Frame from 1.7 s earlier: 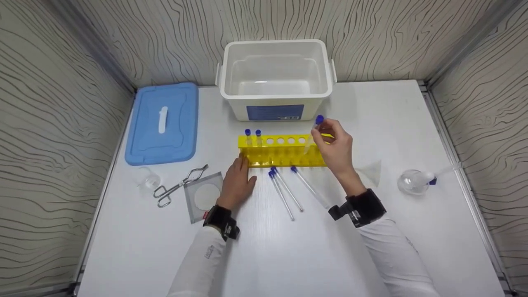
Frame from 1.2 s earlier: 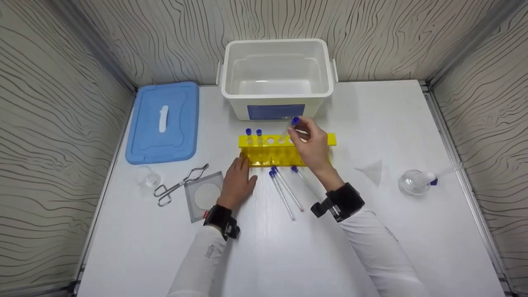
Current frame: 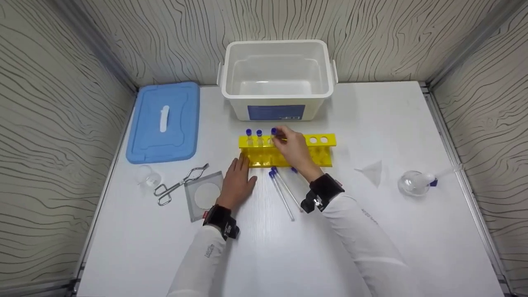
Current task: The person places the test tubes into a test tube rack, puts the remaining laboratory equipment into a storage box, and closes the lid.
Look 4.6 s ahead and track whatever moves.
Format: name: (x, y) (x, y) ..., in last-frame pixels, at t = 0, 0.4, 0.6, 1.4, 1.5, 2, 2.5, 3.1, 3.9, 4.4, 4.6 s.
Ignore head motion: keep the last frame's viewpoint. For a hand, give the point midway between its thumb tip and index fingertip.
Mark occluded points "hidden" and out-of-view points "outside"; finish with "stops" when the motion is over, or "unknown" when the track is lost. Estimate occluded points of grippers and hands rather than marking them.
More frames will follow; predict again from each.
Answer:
clear test tube with blue cap: (300, 177) (300, 177) (300, 177) (300, 177) (300, 177) (300, 177) (300, 177) (307, 186) (305, 182) (298, 174) (294, 168)
right hand: (278, 142) (278, 142) (280, 142) (294, 155) (295, 157) (301, 172) (304, 180) (307, 184) (307, 184) (301, 178) (300, 173)

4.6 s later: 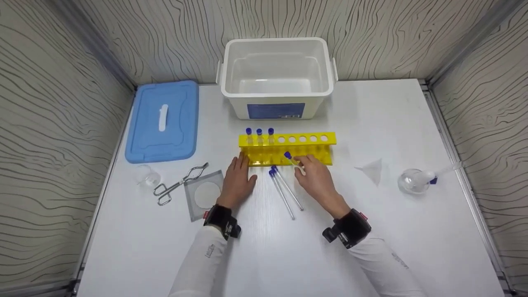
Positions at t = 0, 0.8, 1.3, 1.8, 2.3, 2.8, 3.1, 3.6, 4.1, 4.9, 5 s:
clear test tube with blue cap: (303, 171) (303, 141) (298, 128) (291, 124) (286, 132) (283, 138) stops
right hand: (301, 171) (307, 139) (307, 129) (299, 126) (292, 132) (290, 138) (288, 139) (289, 139) (294, 141) (298, 160) (298, 165)

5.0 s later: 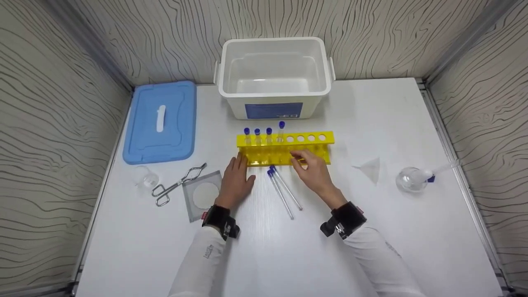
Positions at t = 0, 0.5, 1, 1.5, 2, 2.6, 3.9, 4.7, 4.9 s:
clear test tube with blue cap: (286, 188) (286, 188) (286, 188) (286, 188) (292, 185) (294, 168) (297, 127) (292, 134) (291, 136)
right hand: (297, 164) (290, 179) (286, 184) (289, 186) (291, 183) (292, 170) (303, 126) (298, 133) (297, 136)

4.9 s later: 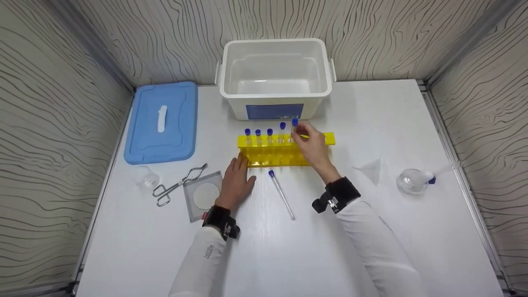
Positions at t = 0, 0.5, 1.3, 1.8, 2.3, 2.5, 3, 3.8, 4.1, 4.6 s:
clear test tube with blue cap: (282, 196) (282, 196) (282, 196) (282, 196) (282, 196) (282, 196) (282, 196) (284, 195) (286, 184) (299, 165)
right hand: (298, 137) (298, 142) (301, 144) (302, 151) (287, 173) (283, 181) (282, 191) (285, 192) (285, 184) (297, 165)

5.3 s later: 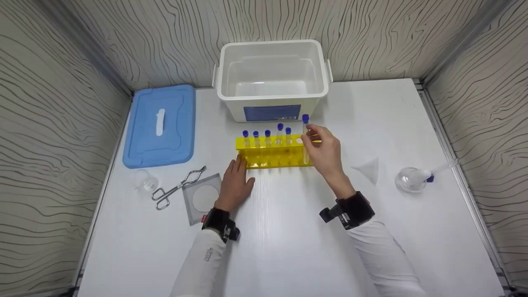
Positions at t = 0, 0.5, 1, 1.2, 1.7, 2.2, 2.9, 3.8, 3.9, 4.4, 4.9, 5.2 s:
clear test tube with blue cap: (306, 140) (306, 130) (305, 129) (303, 131) (300, 138) (300, 141) (299, 144) stops
right hand: (310, 139) (312, 130) (311, 128) (310, 130) (307, 137) (307, 141) (308, 143) (315, 148) (314, 149) (312, 150) stops

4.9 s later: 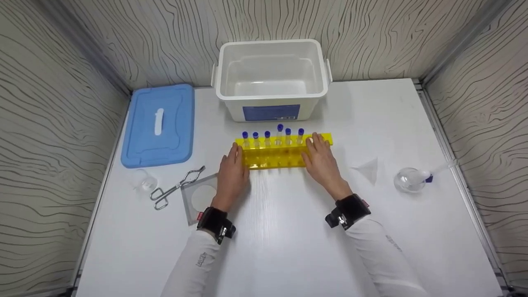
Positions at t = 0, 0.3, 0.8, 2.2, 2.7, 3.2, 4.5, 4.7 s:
clear test tube with blue cap: (268, 148) (271, 148) (279, 146) (295, 143) (302, 142) (307, 142) (321, 141) (324, 141)
clear test tube with blue cap: (279, 143) (282, 143) (290, 142) (305, 138) (313, 137) (318, 137) (332, 136) (334, 136)
clear test tube with blue cap: (288, 145) (291, 145) (300, 144) (315, 141) (322, 140) (328, 140) (342, 139) (345, 139)
clear test tube with blue cap: (299, 145) (301, 145) (310, 144) (326, 141) (333, 140) (339, 140) (353, 139) (355, 139)
yellow test tube rack: (284, 152) (286, 152) (295, 150) (310, 148) (317, 147) (322, 146) (335, 146) (338, 145)
left hand: (250, 162) (253, 162) (261, 162) (276, 159) (282, 158) unknown
right hand: (311, 154) (314, 153) (322, 152) (337, 150) (345, 149) (350, 148) (364, 147) (366, 147)

